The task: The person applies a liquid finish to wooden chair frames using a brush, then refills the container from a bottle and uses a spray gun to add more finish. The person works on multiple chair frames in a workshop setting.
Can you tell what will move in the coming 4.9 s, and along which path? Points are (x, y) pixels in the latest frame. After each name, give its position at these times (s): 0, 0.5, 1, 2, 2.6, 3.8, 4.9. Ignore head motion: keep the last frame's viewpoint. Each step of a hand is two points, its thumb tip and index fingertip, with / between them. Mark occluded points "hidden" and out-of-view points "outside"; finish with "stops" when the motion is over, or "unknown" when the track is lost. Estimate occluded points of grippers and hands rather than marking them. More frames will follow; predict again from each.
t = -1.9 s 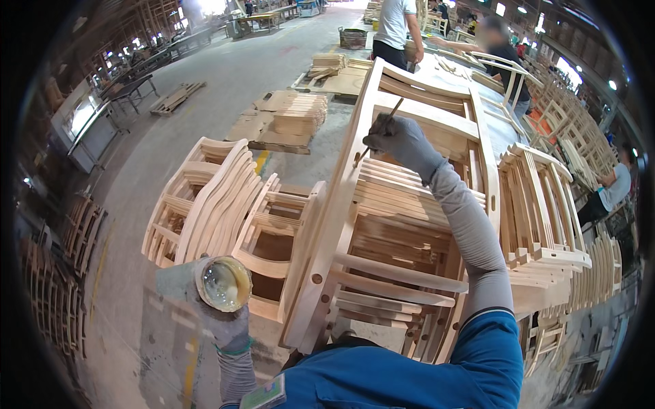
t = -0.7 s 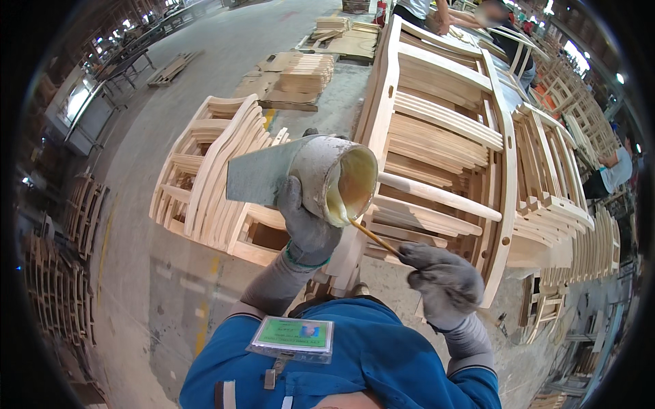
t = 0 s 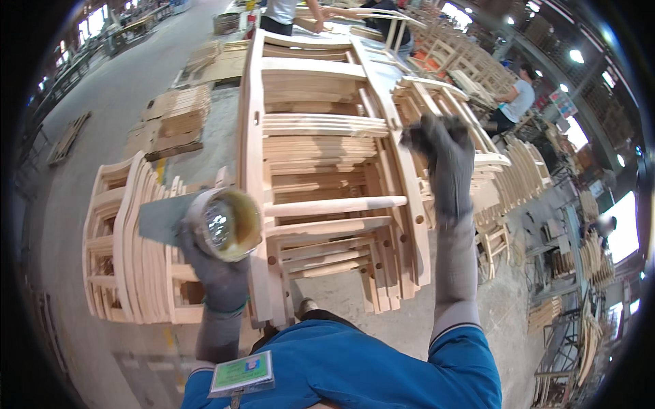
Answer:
white glue cup with flat metal blade: (222, 224) (185, 232) (187, 235) (187, 262) (303, 297) (504, 379) (544, 385)
thin glue brush: (422, 137) (419, 92) (409, 98) (412, 126) (423, 319) outside outside
left hand: (229, 243)/(191, 215) (168, 237)/(163, 219) (159, 242)/(166, 219) (202, 265)/(156, 251) (255, 293)/(281, 268) (503, 382)/(512, 366) (548, 383)/(546, 382)
right hand: (432, 119)/(427, 122) (405, 95)/(412, 98) (398, 105)/(406, 101) (409, 128)/(410, 124) (406, 324)/(425, 314) outside outside

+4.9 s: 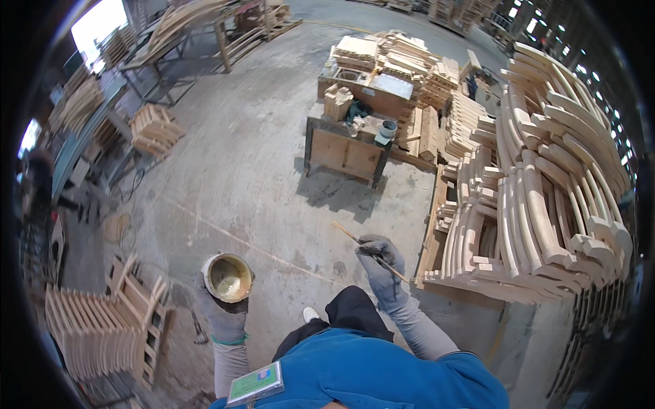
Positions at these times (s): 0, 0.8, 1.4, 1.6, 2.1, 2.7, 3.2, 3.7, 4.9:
white glue cup with flat metal blade: (227, 278) (282, 110) (286, 62) (285, 64) (294, 60) (332, 33) (344, 20) (326, 16) (326, 33)
thin glue brush: (370, 253) (394, 114) (386, 75) (381, 78) (367, 76) (397, 32) (366, 19) (362, 17) (326, 17)
flat wooden stirring stick: (372, 75) (372, 75) (372, 75) (372, 75) (374, 75) (397, 27) (363, 21) (356, 14) (339, 22)
left hand: (217, 282)/(214, 262) (261, 99)/(274, 100) (271, 54)/(281, 56) (275, 56)/(279, 61) (284, 49)/(282, 57) (325, 26)/(328, 28) (339, 14)/(347, 18) (314, 11)/(323, 12) (326, 18)/(333, 29)
right hand: (359, 253)/(363, 249) (389, 113)/(393, 112) (377, 78)/(379, 72) (375, 81)/(374, 78) (370, 82)/(369, 83) (390, 29)/(391, 26) (361, 27)/(359, 22) (349, 19)/(350, 13) (338, 28)/(332, 22)

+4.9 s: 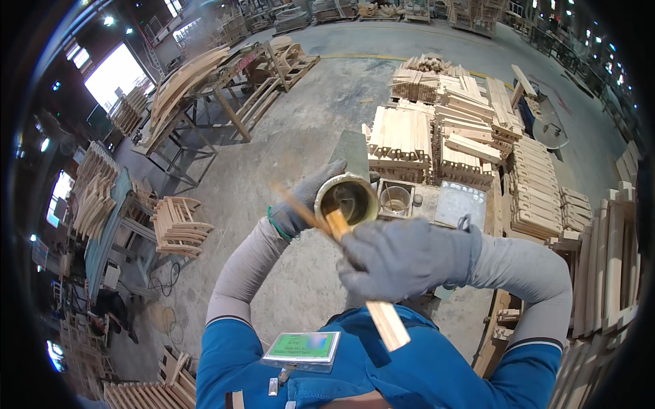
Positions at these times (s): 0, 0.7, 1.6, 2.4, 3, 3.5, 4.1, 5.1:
white glue cup with flat metal blade: (346, 202) (362, 185) (343, 166) (347, 148) (342, 150) (346, 164) (340, 174) (319, 175)
thin glue brush: (333, 233) (430, 144) (442, 119) (449, 111) (457, 145) (333, 190) (441, 201) (433, 207)
flat wooden stirring stick: (366, 278) (432, 220) (435, 194) (456, 199) (445, 207) (407, 229) (426, 225) (398, 211)
left hand: (339, 167)/(359, 178) (348, 135)/(378, 151) (309, 128)/(342, 125) (317, 113)/(348, 105) (290, 134)/(331, 101) (330, 151)/(341, 130) (294, 163)/(326, 139) (294, 188)/(312, 158)
right hand: (367, 272)/(350, 265) (403, 233)/(389, 220) (404, 207)/(380, 181) (431, 199)/(398, 183) (399, 205)/(382, 179) (391, 222)/(390, 201) (398, 235)/(401, 217) (408, 221)/(413, 205)

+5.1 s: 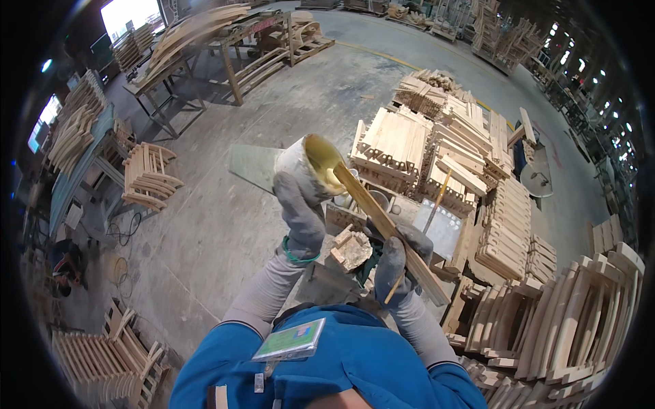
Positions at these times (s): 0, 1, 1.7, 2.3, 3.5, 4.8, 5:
white glue cup with flat metal blade: (312, 169) (293, 163) (200, 259) (178, 382) hidden hidden hidden
thin glue brush: (422, 233) (442, 218) (424, 201) hidden (144, 401) hidden hidden
flat wooden stirring stick: (390, 232) (427, 210) (413, 209) hidden hidden hidden hidden
left hand: (282, 177)/(308, 148) (253, 162)/(276, 144) (224, 259)/(185, 249) (185, 395)/(169, 383) unknown
right hand: (392, 240)/(402, 226) (438, 215)/(431, 206) (411, 210)/(412, 203) (383, 224)/(381, 220) (153, 407)/(151, 408) unknown

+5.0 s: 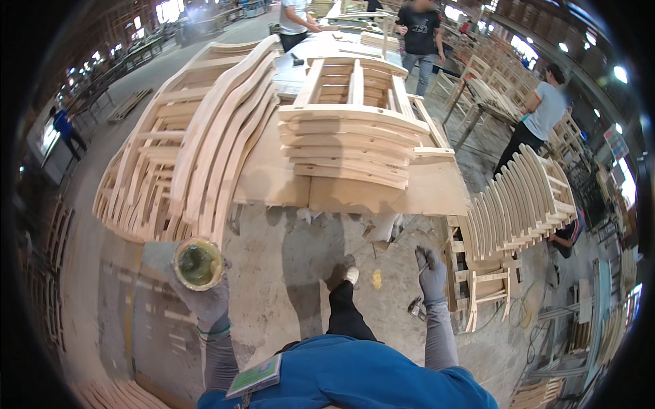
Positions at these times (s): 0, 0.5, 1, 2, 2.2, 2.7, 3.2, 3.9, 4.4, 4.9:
white glue cup with flat metal blade: (199, 264) (233, 139) (241, 108) (260, 101) (261, 100) (269, 97) (223, 109) (212, 115) (266, 94) (322, 88)
thin glue brush: (436, 248) (445, 165) (416, 158) hidden hidden hidden hidden (367, 73) (372, 69) (368, 90)
small wooden chair frame with round rung: (428, 127) (428, 127) (422, 121) (430, 118) (449, 110) (469, 77) (381, 58) (357, 70) stops
left hand: (199, 266)/(179, 250) (222, 139)/(232, 127) (234, 101)/(237, 100) (252, 92)/(249, 90) (250, 94)/(253, 90) (259, 97)/(251, 94) (205, 111)/(218, 102) (194, 113)/(211, 105) (244, 88)/(261, 84) (301, 75)/(318, 76)
right hand: (419, 254)/(420, 251) (429, 161)/(444, 159) (406, 151)/(425, 157) (434, 134)/(437, 135) (455, 126)/(460, 127) (477, 104)/(485, 102) (393, 75)/(401, 76) (352, 80)/(357, 81) (374, 63)/(372, 62) (357, 95)/(362, 88)

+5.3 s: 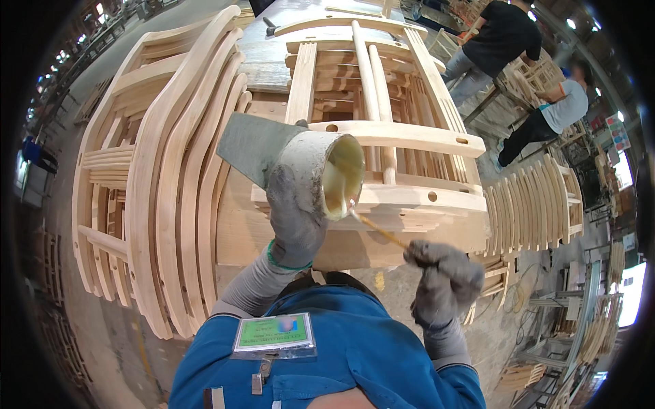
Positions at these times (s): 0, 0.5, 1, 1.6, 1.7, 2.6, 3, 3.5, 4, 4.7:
white glue cup with flat metal blade: (323, 176) (336, 178) (307, 177) (303, 177) (308, 177) (293, 179) (304, 161) (214, 119) (187, 147) (193, 139)
thin glue brush: (411, 251) (487, 197) (478, 173) (471, 169) (467, 164) (380, 276) (391, 240) (435, 22) (412, 28) (419, 22)
left hand: (271, 169)/(306, 128) (284, 168)/(319, 144) (258, 164)/(294, 142) (252, 161)/(293, 138) (255, 160)/(296, 137) (249, 185)/(283, 129) (247, 158)/(289, 117) (236, 132)/(179, 119) (202, 157)/(158, 151) (209, 143)/(164, 137)
right hand: (422, 274)/(434, 263) (500, 190)/(492, 189) (464, 169)/(468, 172) (455, 168)/(459, 166) (454, 167)/(457, 166) (384, 303)/(397, 297) (413, 249)/(424, 237) (427, 14)/(433, 21) (403, 22)/(410, 26) (412, 20)/(416, 24)

